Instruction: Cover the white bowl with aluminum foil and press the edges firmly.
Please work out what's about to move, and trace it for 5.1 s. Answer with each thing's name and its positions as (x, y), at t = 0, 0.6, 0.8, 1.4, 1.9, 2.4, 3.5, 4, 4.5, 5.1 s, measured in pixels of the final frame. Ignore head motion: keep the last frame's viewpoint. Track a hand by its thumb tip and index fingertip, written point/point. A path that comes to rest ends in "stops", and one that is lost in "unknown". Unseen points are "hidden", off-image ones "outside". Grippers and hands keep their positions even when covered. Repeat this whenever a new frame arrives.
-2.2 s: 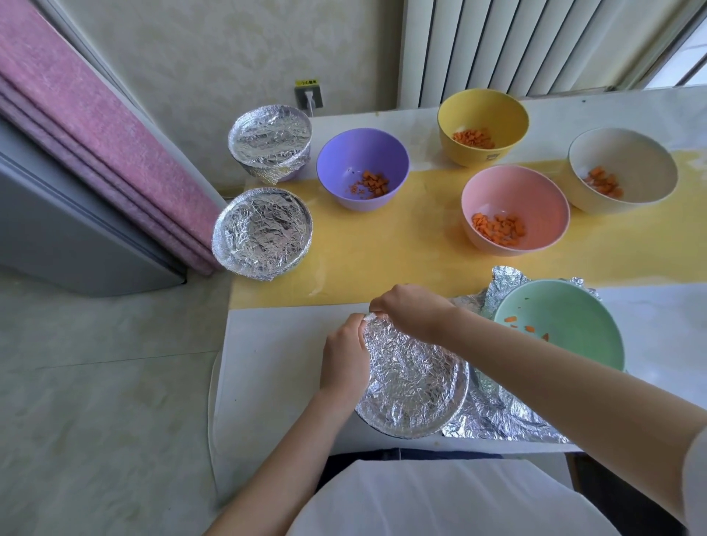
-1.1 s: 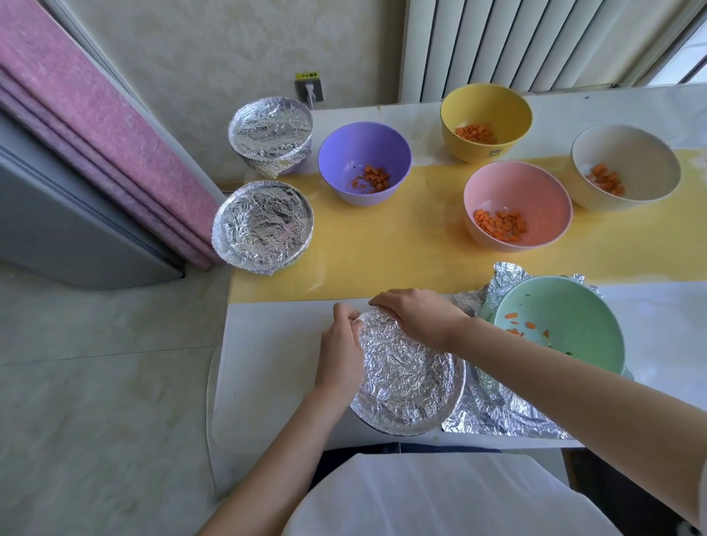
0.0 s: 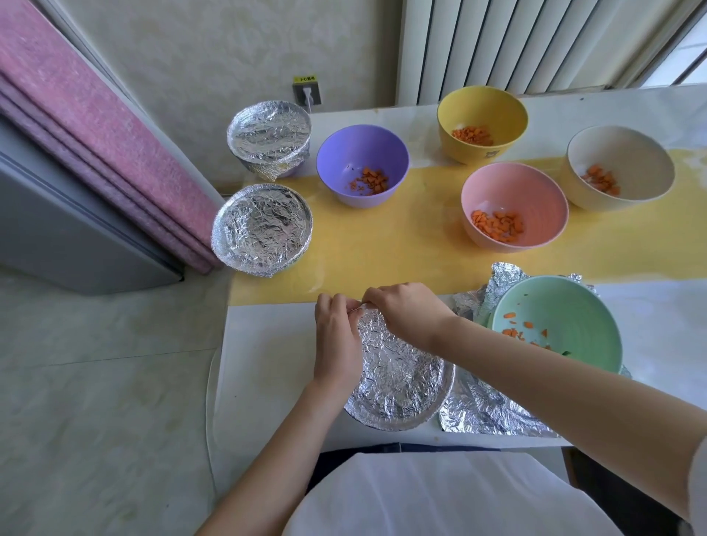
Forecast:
foil-covered bowl: (395, 368) (387, 363) (386, 366) (381, 364) (379, 364) (381, 365) (386, 375) (381, 378) stops
left hand: (355, 306)/(357, 309) (345, 314)/(349, 302) (345, 313)/(355, 305) (351, 315)/(359, 312) (354, 316)/(356, 314) (358, 319)/(360, 320) (345, 316)/(348, 312) (328, 327)/(336, 312) (330, 327)/(339, 317) (324, 338)/(337, 315)
right hand: (386, 298)/(366, 292) (377, 302)/(370, 294) (375, 304)/(369, 297) (373, 306)/(363, 306) (396, 335)/(366, 313) (398, 320)/(356, 303) (381, 307)/(353, 301) (375, 307)/(358, 306) (371, 311)/(352, 310) (383, 313)/(364, 309)

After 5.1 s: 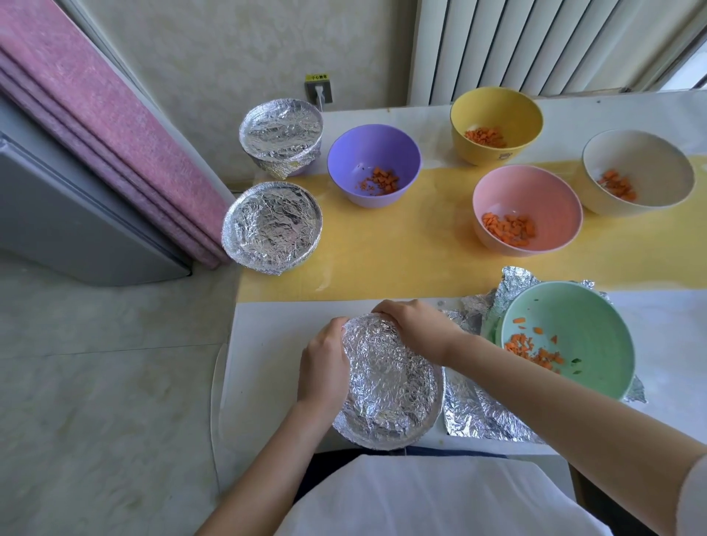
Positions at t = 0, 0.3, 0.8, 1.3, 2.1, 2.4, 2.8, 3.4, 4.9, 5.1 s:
foil-covered bowl: (388, 381) (378, 374) (383, 377) (391, 387) (401, 392) (402, 391) (405, 392) (410, 386) (398, 370) (395, 357)
left hand: (332, 337)/(345, 315) (316, 345)/(322, 331) (327, 329)/(339, 316) (343, 332)/(350, 320) (352, 337)/(351, 337) (342, 341)/(345, 339) (346, 340)/(347, 337) (365, 328)/(368, 321) (342, 325)/(339, 295) (333, 333)/(329, 305)
right hand: (391, 314)/(372, 309) (371, 305)/(363, 297) (397, 315)/(367, 307) (391, 320)/(363, 310) (389, 325)/(367, 327) (373, 323)/(371, 339) (377, 324)/(357, 321) (413, 321)/(380, 313) (381, 301)/(372, 297) (392, 291)/(380, 286)

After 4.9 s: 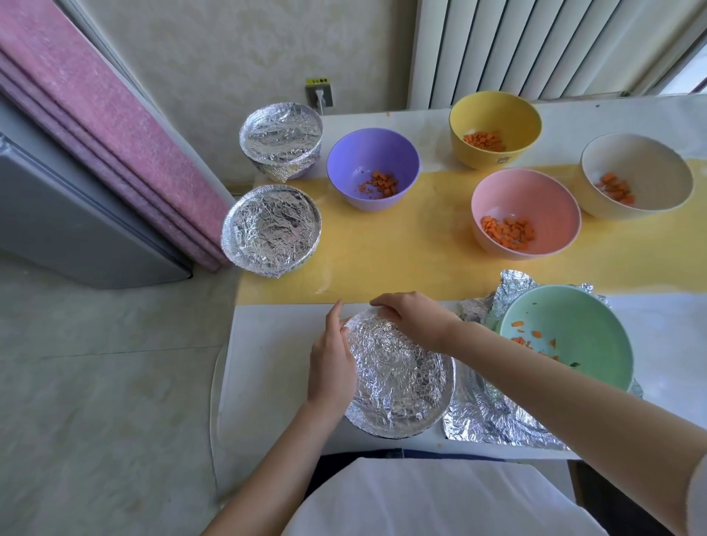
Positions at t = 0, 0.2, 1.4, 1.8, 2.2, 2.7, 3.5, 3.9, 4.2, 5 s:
foil-covered bowl: (397, 374) (393, 360) (369, 335) (372, 341) (373, 342) (374, 348) (383, 365) (383, 364) (381, 363) (381, 358)
left hand: (340, 329)/(337, 298) (331, 336)/(328, 309) (344, 294)/(348, 276) (352, 299)/(363, 284) (352, 301)/(360, 303) (324, 312)/(327, 297) (355, 314)/(362, 306) (351, 310)/(357, 303) (344, 313)/(350, 307) (343, 309)/(350, 297)
right hand: (379, 305)/(371, 300) (390, 295)/(379, 289) (390, 289)/(360, 272) (414, 306)/(369, 276) (410, 313)/(360, 281) (375, 285)/(365, 284) (403, 317)/(362, 285) (389, 305)/(366, 288) (394, 310)/(354, 295) (389, 303)/(355, 286)

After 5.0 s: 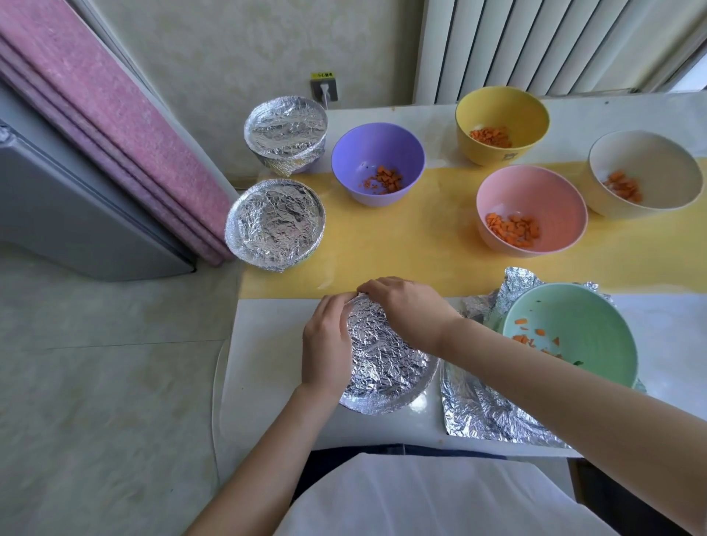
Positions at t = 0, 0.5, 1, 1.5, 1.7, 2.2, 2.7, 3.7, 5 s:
foil-covered bowl: (383, 354) (391, 362) (396, 370) (399, 376) (400, 377) (396, 379) (398, 380) (400, 375) (392, 367)
left hand: (346, 304)/(353, 293) (336, 319)/(339, 300) (340, 320)/(347, 320) (349, 322)/(357, 316) (350, 323)/(358, 318) (348, 324)/(354, 316) (354, 322)/(359, 316) (344, 323)/(352, 320) (344, 313)/(358, 300)
right hand: (392, 299)/(358, 281) (381, 292)/(374, 286) (392, 303)/(382, 310) (387, 304)/(369, 303) (395, 305)/(370, 303) (393, 309)/(364, 302) (386, 310)/(364, 310) (382, 306)/(364, 302) (381, 300)/(367, 300)

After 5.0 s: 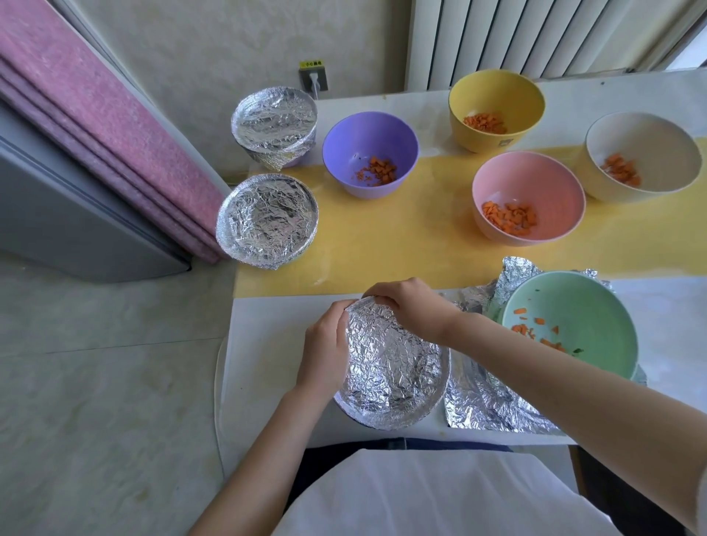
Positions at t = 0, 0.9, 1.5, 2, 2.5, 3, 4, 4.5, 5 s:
left hand: (341, 309)/(355, 295) (341, 315)/(350, 304) (337, 312)/(347, 298) (334, 314)/(348, 298) (341, 309)/(345, 309) (341, 311)/(342, 312) (339, 316)/(352, 302) (346, 315)/(344, 291) (341, 319)/(347, 316)
right hand: (378, 295)/(364, 295) (392, 298)/(357, 290) (389, 292)/(382, 292) (389, 296)/(378, 283) (370, 295)/(359, 293) (370, 294)/(356, 293) (389, 296)/(366, 288) (380, 301)/(364, 304) (380, 299)/(351, 294)

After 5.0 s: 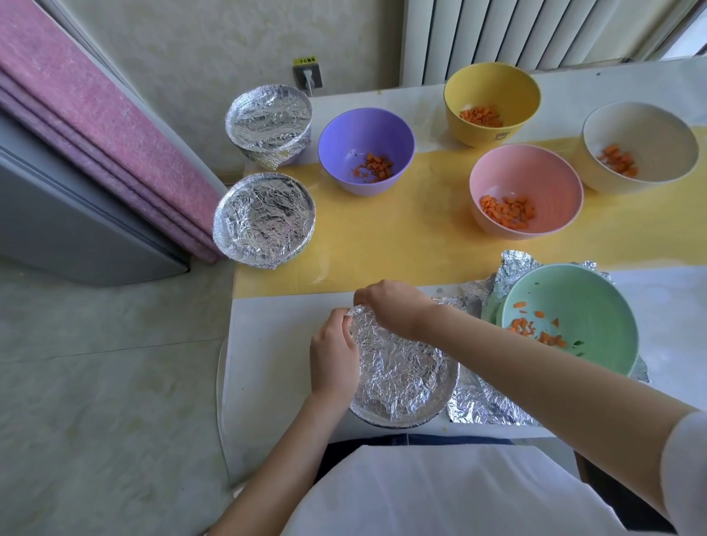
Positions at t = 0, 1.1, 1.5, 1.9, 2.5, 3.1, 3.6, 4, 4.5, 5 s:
left hand: (341, 317)/(347, 314) (349, 320)/(351, 300) (339, 329)/(343, 299) (346, 314)/(356, 298) (346, 321)/(355, 303) (342, 327)/(352, 303) (352, 312)/(357, 295) (350, 306)/(360, 302) (353, 307)/(359, 301) (349, 314)/(347, 294)
right hand: (380, 296)/(351, 292) (383, 299)/(374, 307) (381, 288)/(371, 286) (393, 291)/(378, 289) (376, 291)/(364, 284) (376, 296)/(362, 299) (381, 287)/(371, 280) (393, 292)/(376, 288) (384, 291)/(371, 291) (397, 288)/(393, 291)

